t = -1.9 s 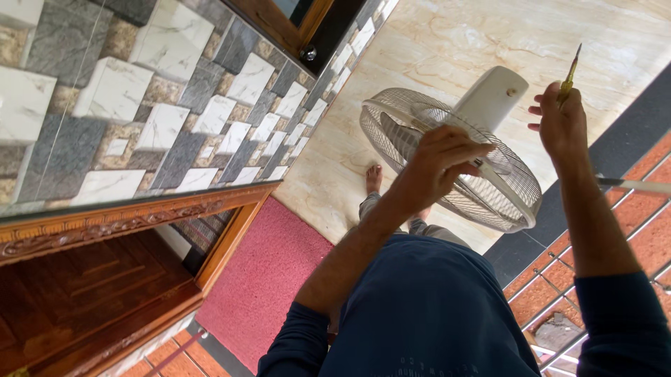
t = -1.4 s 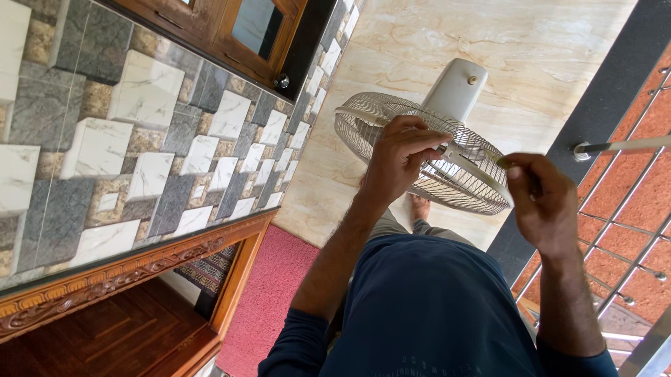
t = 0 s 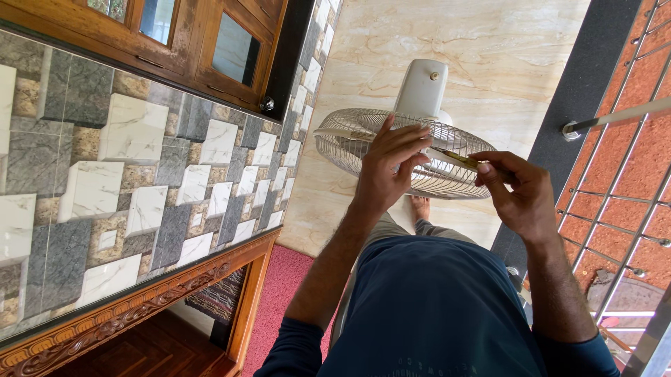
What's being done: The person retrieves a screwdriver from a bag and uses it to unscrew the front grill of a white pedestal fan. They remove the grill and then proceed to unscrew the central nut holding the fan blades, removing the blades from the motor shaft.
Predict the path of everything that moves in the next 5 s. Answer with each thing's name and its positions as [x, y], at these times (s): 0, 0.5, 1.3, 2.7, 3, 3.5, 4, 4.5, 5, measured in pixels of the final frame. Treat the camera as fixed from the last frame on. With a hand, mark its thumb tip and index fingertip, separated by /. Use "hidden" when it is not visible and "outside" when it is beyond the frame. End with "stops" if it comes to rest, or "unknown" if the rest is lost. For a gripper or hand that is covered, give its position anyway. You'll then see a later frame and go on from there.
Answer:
yellow screwdriver: [459, 159] [458, 161] hidden [461, 154] [465, 144] [503, 150] [462, 170] stops
left hand: [424, 154]/[430, 135] [437, 167]/[402, 126] [429, 160]/[401, 127] [413, 160]/[420, 149] stops
right hand: [480, 167]/[475, 158] [472, 168]/[469, 157] [492, 162]/[484, 180] [425, 157]/[440, 163] [431, 154]/[443, 158] [498, 158]/[489, 166] [478, 176]/[480, 171] [475, 178]/[475, 174] [475, 177]/[471, 176]

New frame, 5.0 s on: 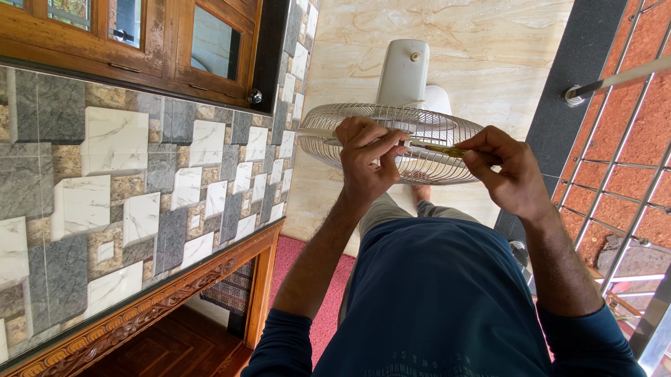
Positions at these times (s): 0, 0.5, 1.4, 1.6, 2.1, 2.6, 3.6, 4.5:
yellow screwdriver: [450, 151] [452, 149] [454, 147] [450, 146] [457, 144] [444, 142] [454, 139] [428, 134]
right hand: [467, 155]/[463, 154] [460, 158]/[461, 150] [454, 155]/[455, 140] [455, 147]/[457, 142] [452, 149]/[454, 140] [462, 139]/[459, 140] [447, 142]/[454, 133] [440, 141]/[436, 134]

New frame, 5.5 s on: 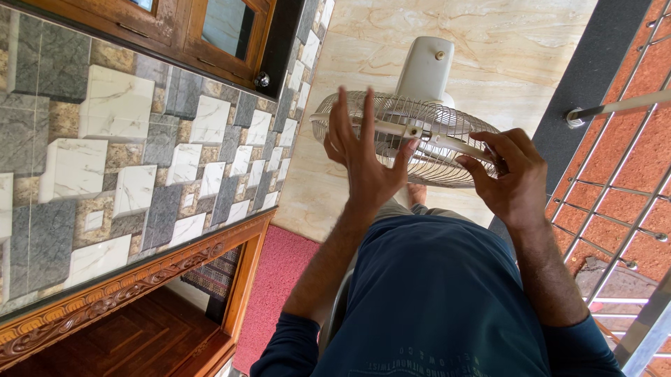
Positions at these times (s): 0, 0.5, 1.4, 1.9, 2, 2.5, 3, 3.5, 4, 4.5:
yellow screwdriver: [493, 157] [489, 159] [496, 159] [510, 148] [517, 142] [515, 152] [508, 156] [445, 225] [414, 225] [360, 238]
round wire front fan grill: [411, 161] [411, 161] [400, 157] [400, 161] [401, 165] [400, 187] [406, 207] [357, 205] [315, 199] [301, 202]
left hand: [415, 143]/[371, 97] [410, 154]/[356, 114] [421, 175]/[415, 151] [421, 178]/[418, 170] [420, 183]/[416, 175] [403, 201]/[400, 195] [387, 221]/[385, 217] [336, 220]/[335, 219] [290, 211]/[291, 209] [288, 208]/[291, 205]
right hand: [459, 159]/[474, 136] [462, 155]/[473, 133] [459, 153]/[472, 134] [480, 139]/[488, 137] [488, 139]/[495, 138] [475, 155]/[489, 139] [474, 160]/[487, 139] [462, 217]/[439, 183] [422, 246]/[420, 208] [355, 239]/[349, 227]

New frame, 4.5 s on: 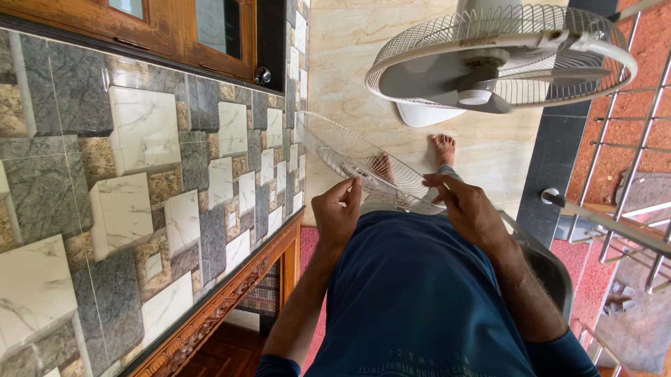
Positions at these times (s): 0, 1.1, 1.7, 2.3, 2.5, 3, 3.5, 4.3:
yellow screwdriver: [445, 187] hidden hidden [367, 167] [379, 180] [376, 203] [387, 196] [387, 201]
round wire front fan grill: [367, 171] [439, 196] [381, 168] [339, 137] [333, 133] [332, 117] [331, 110] [324, 106]
left hand: [359, 179]/[358, 177] [403, 209]/[407, 191] [353, 189]/[335, 193] [329, 152]/[307, 155] [325, 146]/[303, 150] [323, 142]/[306, 142] [322, 147]/[326, 148] [318, 149]/[322, 151]
right hand: [440, 191]/[428, 180] [428, 219]/[420, 219] [377, 202]/[366, 199] [369, 167]/[366, 165] [380, 180]/[378, 182] [373, 203]/[373, 205] [381, 195]/[380, 194] [379, 201]/[380, 204]

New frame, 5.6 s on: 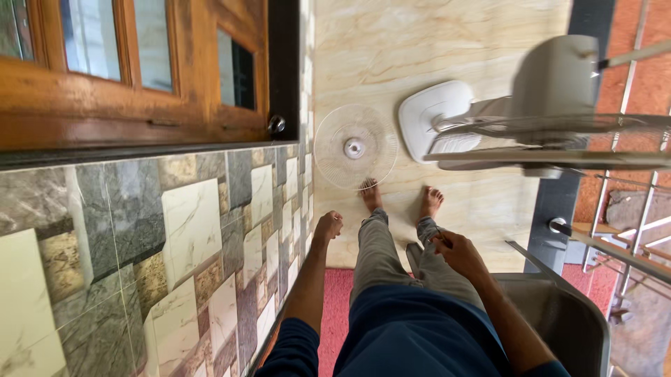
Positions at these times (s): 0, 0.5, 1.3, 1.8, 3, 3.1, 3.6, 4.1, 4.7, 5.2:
yellow screwdriver: [441, 240] outside hidden hidden outside outside outside stops
left hand: [343, 219]/[344, 218] [461, 210]/[463, 205] [521, 237]/[519, 227] [492, 221]/[490, 215] [488, 252]/[485, 240] [486, 250]/[484, 238] [467, 250]/[466, 237] [473, 237]/[472, 224] [535, 187]/[553, 148] [555, 167]/[539, 152]
right hand: [435, 239]/[434, 242] [489, 250]/[484, 253] [567, 231]/[553, 226] [530, 234]/[521, 230] [490, 302]/[481, 301] [496, 302]/[487, 302] [506, 308]/[502, 299] [517, 275]/[507, 267] [544, 185]/[513, 180] [523, 199]/[521, 176]

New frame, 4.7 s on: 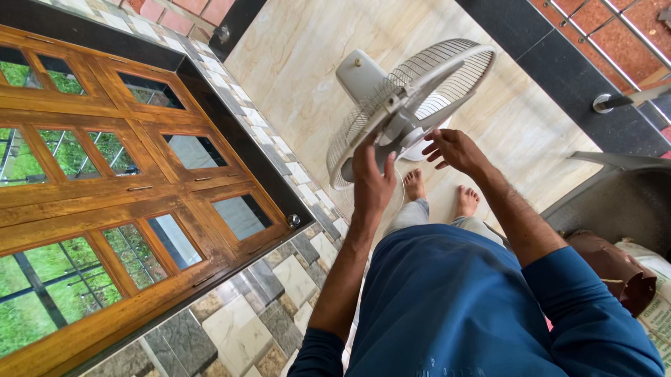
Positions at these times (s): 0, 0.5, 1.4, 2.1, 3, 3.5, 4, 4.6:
gray three-blade fan propeller: [394, 134] [411, 117] [408, 109] [410, 111] [417, 108] [391, 115] [393, 109] [401, 118]
white central blade nut: [413, 136] [427, 123] [431, 114] [439, 117] [449, 117] [440, 117] [447, 112] [427, 115]
left hand: [391, 154]/[373, 132] [401, 129]/[397, 124] [385, 146]/[386, 147] [386, 137]/[386, 136] [387, 141]/[382, 135] [367, 155]/[370, 151] [368, 151]/[372, 146] [389, 154]/[388, 147]
right hand: [434, 130]/[425, 139] [438, 146]/[426, 133] [444, 133]/[430, 120] [444, 131]/[443, 118] [441, 143]/[439, 137] [440, 132]/[439, 120] [454, 113]/[446, 102] [416, 128]/[427, 113]

